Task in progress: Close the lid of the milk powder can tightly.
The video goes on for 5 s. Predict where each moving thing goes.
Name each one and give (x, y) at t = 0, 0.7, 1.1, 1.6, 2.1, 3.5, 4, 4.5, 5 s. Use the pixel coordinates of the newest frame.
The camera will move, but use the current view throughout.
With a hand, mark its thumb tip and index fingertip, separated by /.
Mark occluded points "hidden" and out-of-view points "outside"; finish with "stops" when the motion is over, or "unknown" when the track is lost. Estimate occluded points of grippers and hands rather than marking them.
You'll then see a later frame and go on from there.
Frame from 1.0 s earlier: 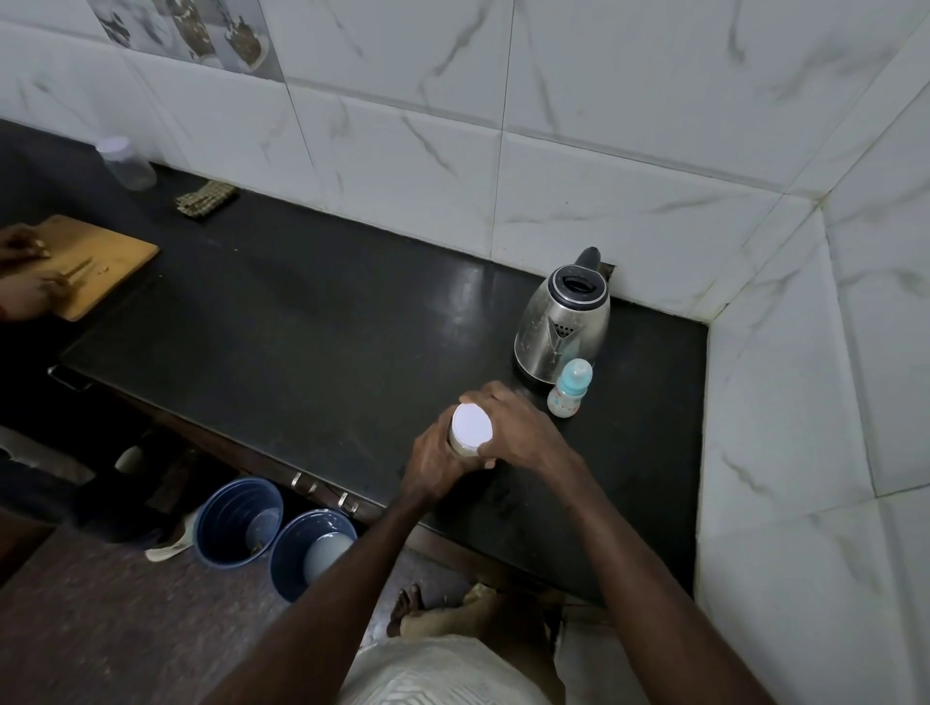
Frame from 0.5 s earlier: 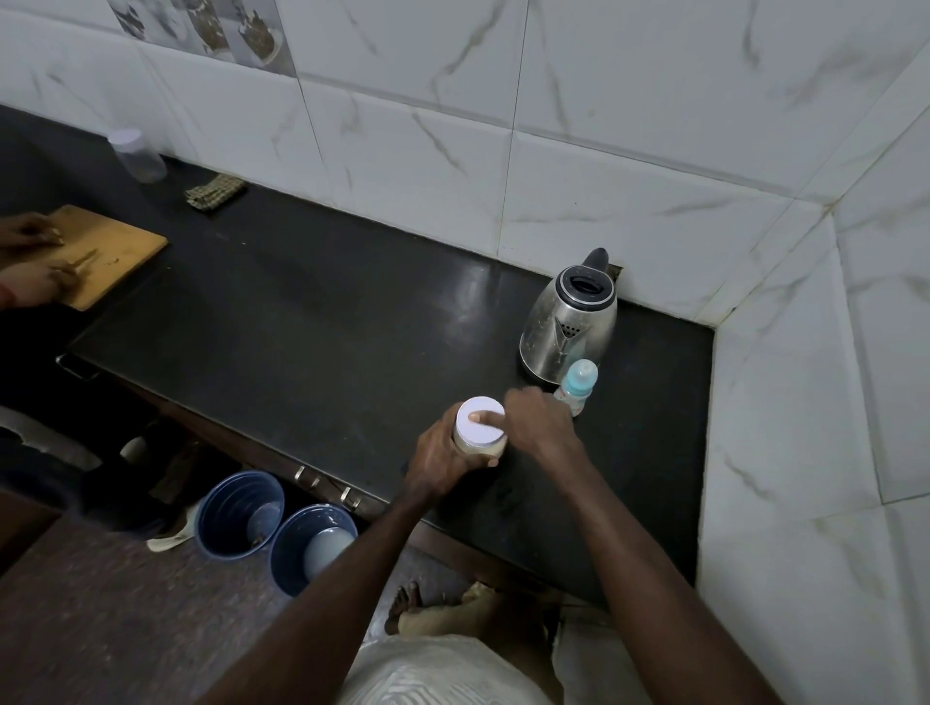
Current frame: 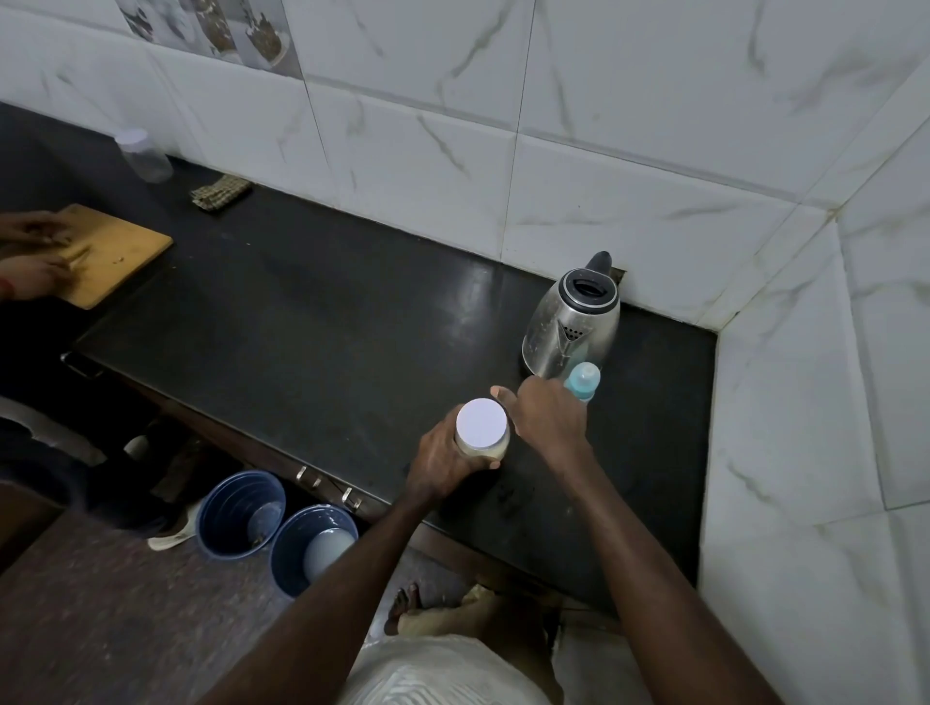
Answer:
left hand: (500, 464)/(475, 406) (501, 464)/(474, 408) (497, 466)/(479, 409) (500, 465)/(474, 415) (500, 465)/(475, 411) (494, 465)/(486, 414) (498, 464)/(480, 411) (501, 460)/(472, 403) (496, 440)/(477, 403)
right hand: (498, 382)/(530, 402) (494, 453)/(467, 402) (458, 442)/(491, 393) (489, 453)/(456, 414) (484, 451)/(459, 407) (462, 421)/(500, 402) (460, 428)/(477, 398) (475, 431)/(477, 401) (481, 421)/(484, 401)

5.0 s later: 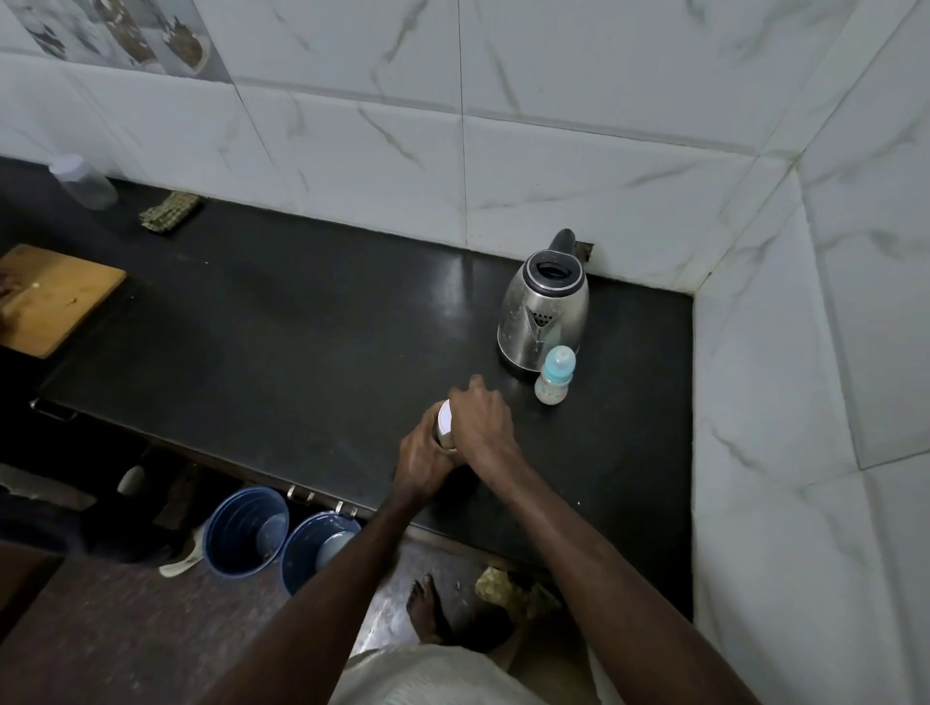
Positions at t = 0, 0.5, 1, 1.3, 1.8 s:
clear milk powder jar: (450, 440) (458, 434) (484, 403) (492, 385) (493, 372)
white round jar lid: (458, 419) (463, 414) (485, 385) (494, 366) (496, 354)
left hand: (474, 440)/(454, 402) (476, 438)/(457, 403) (502, 425)/(473, 374) (510, 406)/(480, 359) (505, 392)/(477, 355)
right hand: (459, 420)/(460, 399) (450, 432)/(477, 387) (515, 466)/(534, 427) (547, 447)/(572, 418) (540, 394)/(560, 379)

